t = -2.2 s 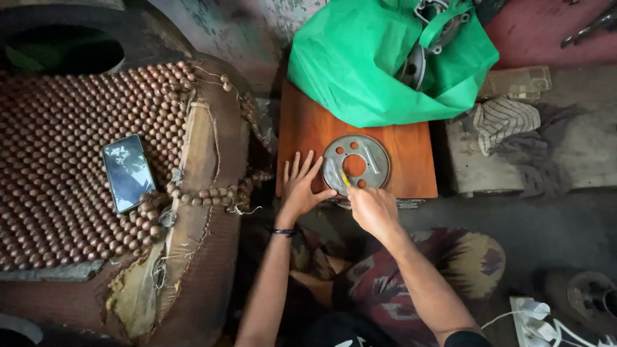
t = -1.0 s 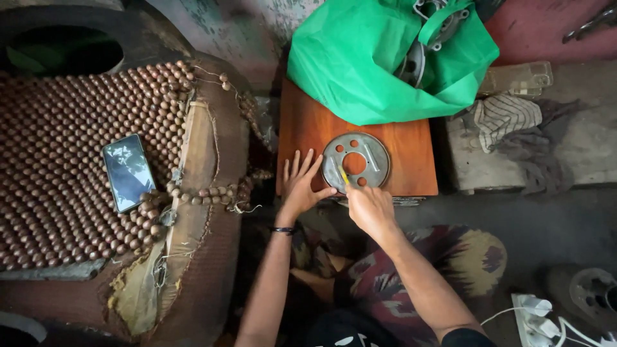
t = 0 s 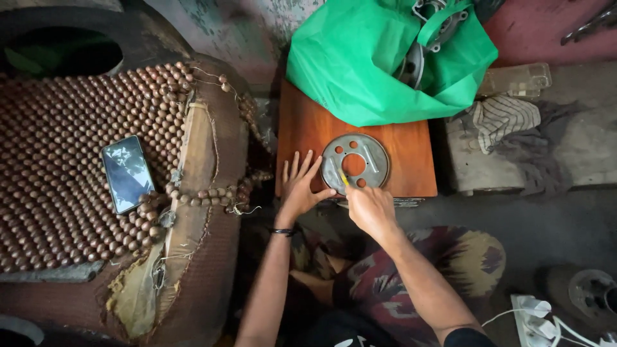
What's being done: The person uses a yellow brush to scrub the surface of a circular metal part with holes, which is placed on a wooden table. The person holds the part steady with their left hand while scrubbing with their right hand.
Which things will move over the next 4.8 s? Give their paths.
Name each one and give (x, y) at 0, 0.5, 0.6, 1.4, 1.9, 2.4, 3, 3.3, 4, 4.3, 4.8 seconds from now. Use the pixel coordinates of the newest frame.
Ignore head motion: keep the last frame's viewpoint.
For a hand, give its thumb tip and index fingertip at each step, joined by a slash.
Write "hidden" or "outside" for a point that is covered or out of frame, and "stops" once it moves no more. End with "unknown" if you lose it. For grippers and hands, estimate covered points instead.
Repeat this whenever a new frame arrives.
yellow brush: (345, 179) (344, 175) (346, 180) (345, 176) (345, 181) (345, 176) (345, 179) (345, 180) (348, 183) (343, 171) (342, 167)
right hand: (354, 197)/(348, 196) (351, 192)/(347, 190) (353, 197)/(350, 199) (352, 192)/(350, 194) (352, 198)/(349, 198) (353, 192)/(352, 194) (352, 195)/(350, 195) (353, 197)/(352, 198) (357, 201)/(350, 198) (350, 187)/(347, 188) (347, 183)/(347, 185)

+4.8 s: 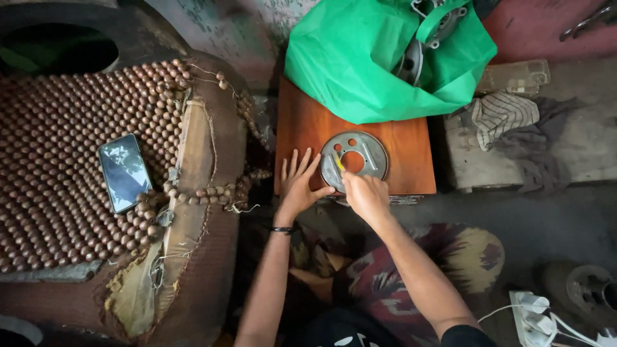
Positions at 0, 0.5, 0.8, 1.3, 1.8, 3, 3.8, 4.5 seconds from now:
yellow brush: (340, 166) (339, 162) (343, 172) (343, 172) (342, 164) (356, 151) (343, 161) (349, 152)
right hand: (345, 181)/(345, 184) (347, 174)/(345, 182) (352, 184)/(350, 192) (351, 185)/(346, 188) (348, 179)/(347, 180) (368, 168)/(361, 157) (356, 175)/(350, 172) (361, 169)/(351, 155)

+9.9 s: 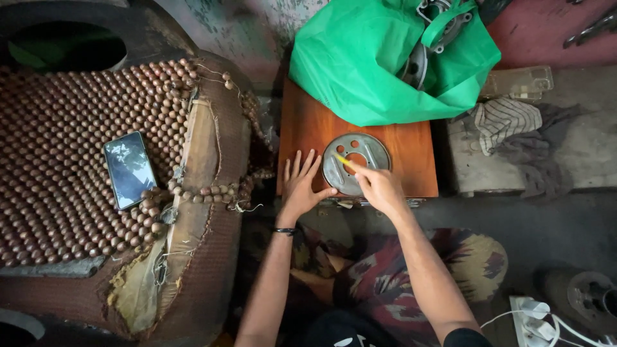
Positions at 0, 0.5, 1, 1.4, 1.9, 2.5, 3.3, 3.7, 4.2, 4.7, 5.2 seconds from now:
yellow brush: (344, 161) (344, 160) (353, 152) (351, 155) (343, 164) (354, 152) (346, 161) (345, 162) (359, 152) (352, 154) (345, 161)
right hand: (359, 176)/(347, 165) (360, 175)/(351, 166) (365, 171)/(355, 158) (363, 171)/(353, 160) (359, 177)/(347, 167) (367, 171)/(356, 158) (361, 175)/(351, 167) (361, 176)/(349, 164) (367, 170)/(359, 155) (365, 173)/(355, 161) (360, 175)/(349, 166)

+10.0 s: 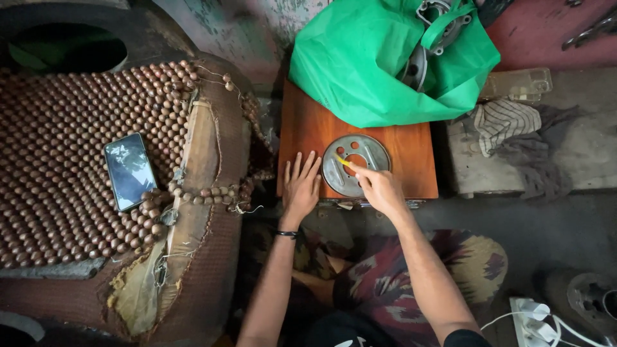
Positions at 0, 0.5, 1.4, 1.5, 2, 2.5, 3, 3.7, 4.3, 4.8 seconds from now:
yellow brush: (344, 162) (347, 159) (347, 161) (347, 157) (353, 153) (345, 161) (356, 151) (351, 143) (351, 154) (350, 151)
right hand: (360, 177)/(348, 167) (362, 175)/(351, 165) (361, 177)/(351, 167) (360, 174)/(352, 166) (365, 174)/(355, 160) (360, 175)/(350, 166) (367, 169)/(358, 157) (360, 166)/(353, 150) (361, 172)/(353, 159) (361, 169)/(352, 157)

